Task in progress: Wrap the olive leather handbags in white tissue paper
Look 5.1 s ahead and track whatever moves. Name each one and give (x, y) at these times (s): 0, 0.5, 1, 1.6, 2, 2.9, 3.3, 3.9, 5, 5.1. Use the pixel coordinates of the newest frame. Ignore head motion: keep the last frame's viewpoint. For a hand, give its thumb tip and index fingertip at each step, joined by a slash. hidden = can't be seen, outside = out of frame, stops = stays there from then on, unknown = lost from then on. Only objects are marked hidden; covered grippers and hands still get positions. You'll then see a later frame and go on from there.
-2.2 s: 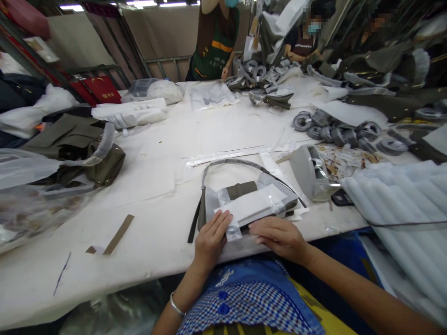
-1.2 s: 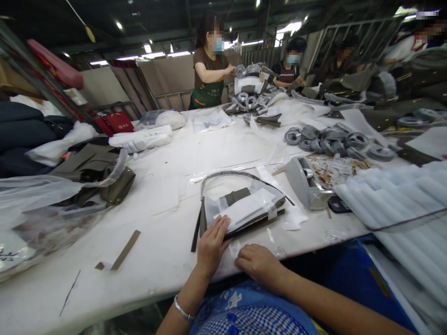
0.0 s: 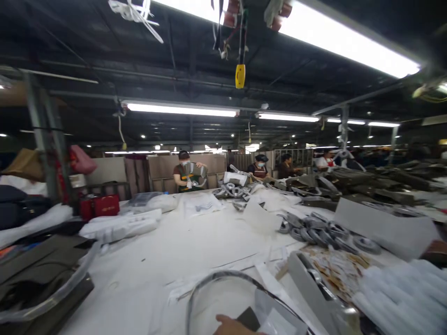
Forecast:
olive handbag with white tissue wrap: (255, 315) (247, 309) outside outside outside outside outside outside outside outside
right hand: outside outside outside outside outside outside outside outside (317, 278)/(326, 290) (315, 276)/(325, 288)

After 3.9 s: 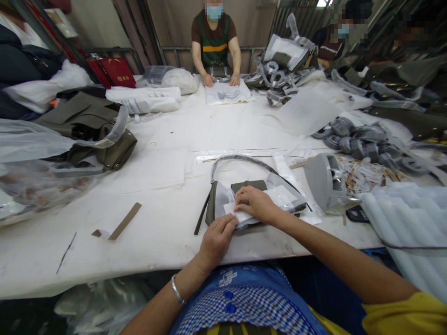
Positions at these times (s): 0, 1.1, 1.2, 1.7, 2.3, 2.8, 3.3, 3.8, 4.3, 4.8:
right hand: (235, 208)/(236, 208) (338, 174)/(340, 183) (338, 173)/(340, 182) (378, 207)/(371, 213) (370, 234)/(359, 228) (263, 230)/(269, 226) (241, 214)/(244, 210) (236, 214)/(235, 210) (235, 213)/(233, 205) (225, 191)/(227, 184)

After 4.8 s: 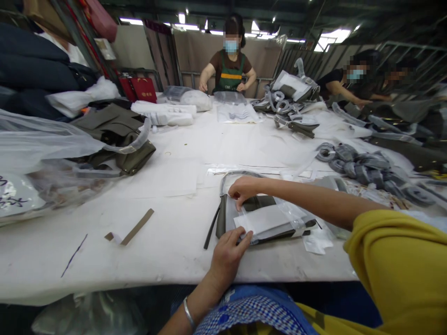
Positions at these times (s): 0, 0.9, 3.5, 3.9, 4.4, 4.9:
olive handbag with white tissue wrap: (262, 216) (263, 219) (251, 193) stops

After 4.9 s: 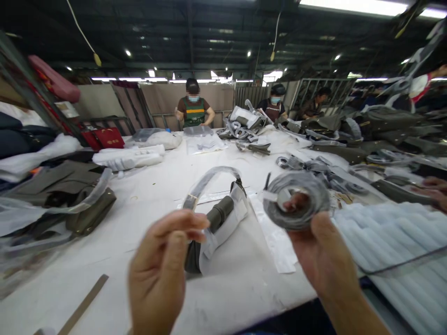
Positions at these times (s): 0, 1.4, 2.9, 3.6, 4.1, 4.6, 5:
olive handbag with white tissue wrap: (217, 223) (208, 230) (205, 245) (198, 239) (193, 251) (192, 249) (192, 256)
coiled strap in plastic film: (296, 199) (204, 197) (204, 210) (199, 200) (206, 209) (207, 207) (212, 203)
brown and white paper strip: hidden hidden hidden (238, 205) (194, 204) (193, 203) (203, 212)
left hand: (175, 231)/(180, 214) (204, 186)/(202, 181) (198, 209)/(197, 204) (196, 203)/(196, 210) (202, 212)/(205, 212) (199, 212)/(206, 208) (201, 215)/(208, 206)
right hand: (323, 210)/(307, 196) (205, 192)/(198, 198) (263, 199)/(264, 194) (242, 209)/(236, 209) (202, 217)/(200, 212) (204, 225)/(200, 217) (203, 209)/(201, 215)

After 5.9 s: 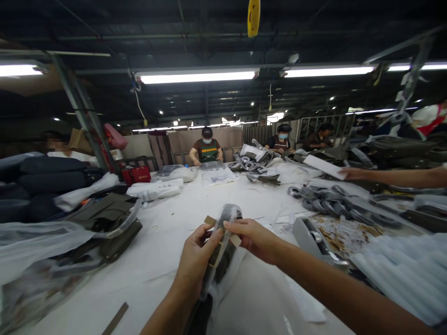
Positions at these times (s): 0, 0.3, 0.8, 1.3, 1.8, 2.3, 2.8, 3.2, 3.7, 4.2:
olive handbag with white tissue wrap: (222, 270) (212, 282) (214, 279) (219, 279) (231, 267) (233, 271) (228, 274) (230, 265) stops
left hand: (223, 230)/(221, 230) (218, 229)/(219, 232) (223, 232)/(223, 233) (223, 230)/(227, 226) (212, 241)/(218, 221) (213, 244)/(215, 219) (225, 234)/(222, 227) (219, 233)/(212, 229) stops
right hand: (227, 222)/(224, 232) (230, 235)/(221, 223) (226, 232)/(220, 223) (225, 233)/(222, 227) (219, 240)/(223, 237) (220, 239)/(220, 238) (228, 236)/(220, 230) (314, 236)/(314, 238) (337, 247)/(334, 249) (337, 275)/(342, 282)

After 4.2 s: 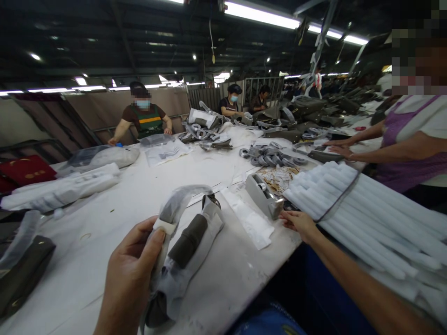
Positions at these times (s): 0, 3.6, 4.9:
olive handbag with white tissue wrap: (185, 255) (198, 238) (201, 233)
coiled strap in plastic film: (173, 210) (204, 210) (196, 232)
brown and white paper strip: (164, 227) (194, 223) (183, 249)
left hand: (163, 229)/(157, 220) (179, 239)/(176, 230) unknown
right hand: (277, 212)/(280, 216) (187, 237)/(183, 237) (266, 171)/(266, 172)

